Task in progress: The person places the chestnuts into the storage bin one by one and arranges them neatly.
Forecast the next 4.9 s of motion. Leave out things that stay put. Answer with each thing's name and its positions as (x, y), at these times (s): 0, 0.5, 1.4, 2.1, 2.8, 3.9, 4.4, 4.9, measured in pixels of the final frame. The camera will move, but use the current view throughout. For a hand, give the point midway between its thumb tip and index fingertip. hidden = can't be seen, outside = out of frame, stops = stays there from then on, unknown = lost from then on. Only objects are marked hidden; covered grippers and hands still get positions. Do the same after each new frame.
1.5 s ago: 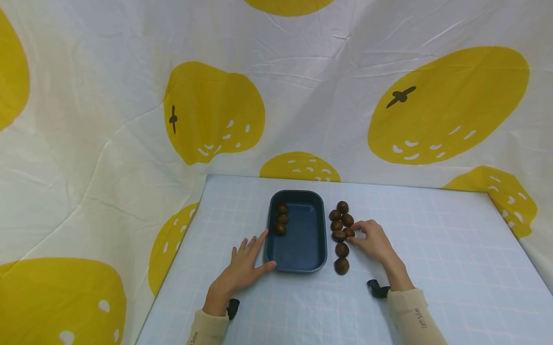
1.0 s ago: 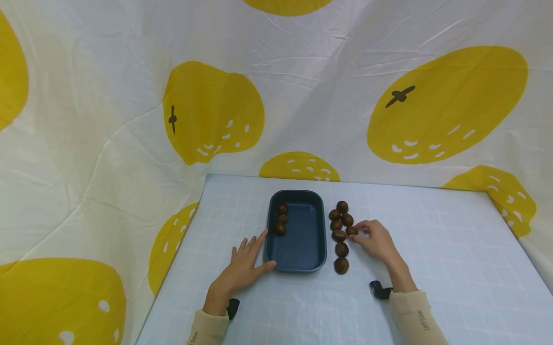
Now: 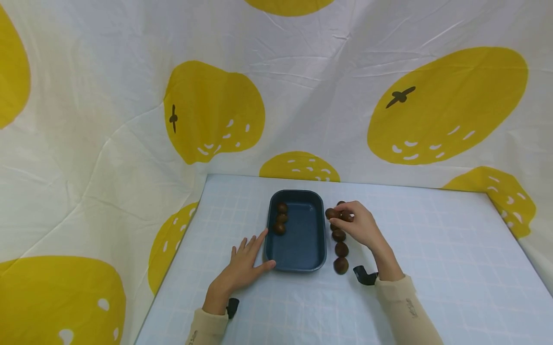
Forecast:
brown chestnut: (331, 214) (312, 210) (283, 208) (276, 223) (277, 235) (279, 241) stops
right hand: (333, 217) (312, 214) (284, 211) (275, 227) (276, 236) (283, 218) (299, 214) (319, 212)

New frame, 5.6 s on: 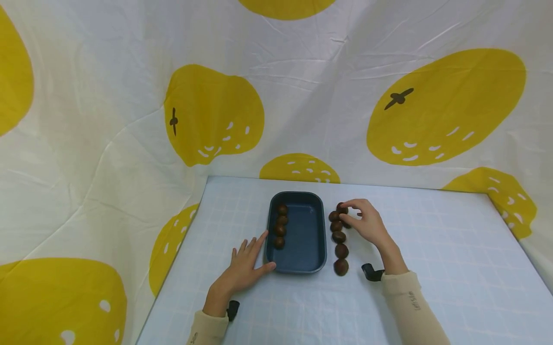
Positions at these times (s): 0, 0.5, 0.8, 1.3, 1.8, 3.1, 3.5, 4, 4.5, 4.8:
brown chestnut: (347, 223) (347, 223) (347, 223) (347, 220) (347, 220) (346, 210) (336, 205) (322, 201) (302, 198) (292, 201)
right hand: (342, 212) (351, 213) (351, 217) (350, 222) (350, 223) (346, 213) (339, 207) (322, 204) (302, 201) (292, 203)

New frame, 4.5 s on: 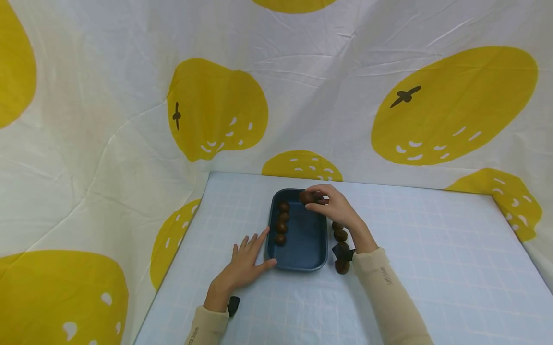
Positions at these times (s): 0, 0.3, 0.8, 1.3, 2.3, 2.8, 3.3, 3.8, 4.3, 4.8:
brown chestnut: (305, 196) (295, 199) (281, 209) (281, 231) (282, 249) stops
right hand: (305, 199) (295, 201) (282, 212) (280, 236) (281, 248) (281, 243) (290, 220) (307, 214) (328, 208) (342, 206)

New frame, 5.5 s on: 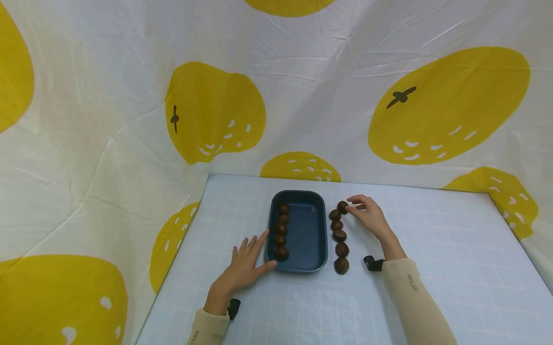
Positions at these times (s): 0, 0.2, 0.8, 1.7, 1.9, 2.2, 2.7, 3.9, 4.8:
brown chestnut: (343, 207) (343, 207) (343, 207) (343, 206) (343, 206) (346, 205) (342, 200) (302, 190) (295, 201)
right hand: (349, 204) (347, 203) (345, 207) (345, 208) (346, 208) (347, 207) (343, 202) (300, 193) (294, 203)

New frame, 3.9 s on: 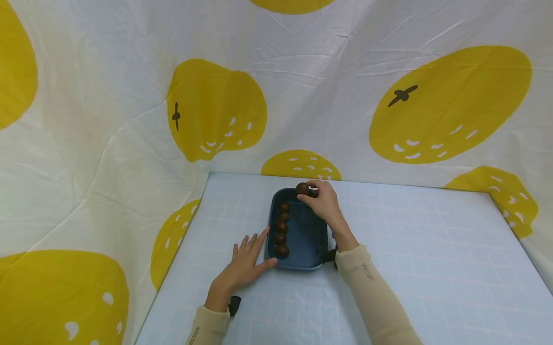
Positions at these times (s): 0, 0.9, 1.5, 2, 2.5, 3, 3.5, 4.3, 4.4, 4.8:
brown chestnut: (302, 189) (295, 199) (297, 205) stops
right hand: (301, 191) (295, 202) (297, 207) (299, 203) (298, 197) (308, 199) (327, 197) (338, 205) (339, 206) (339, 212)

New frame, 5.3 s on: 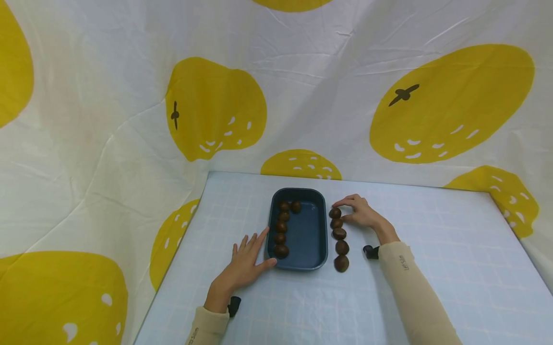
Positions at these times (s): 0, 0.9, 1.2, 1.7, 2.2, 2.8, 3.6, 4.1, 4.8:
brown chestnut: (335, 213) (335, 211) (335, 210) (336, 205) (333, 198) (319, 192) (295, 197) (292, 206) (293, 213)
right hand: (338, 214) (337, 214) (336, 213) (335, 209) (333, 201) (318, 195) (293, 200) (291, 208) (293, 215)

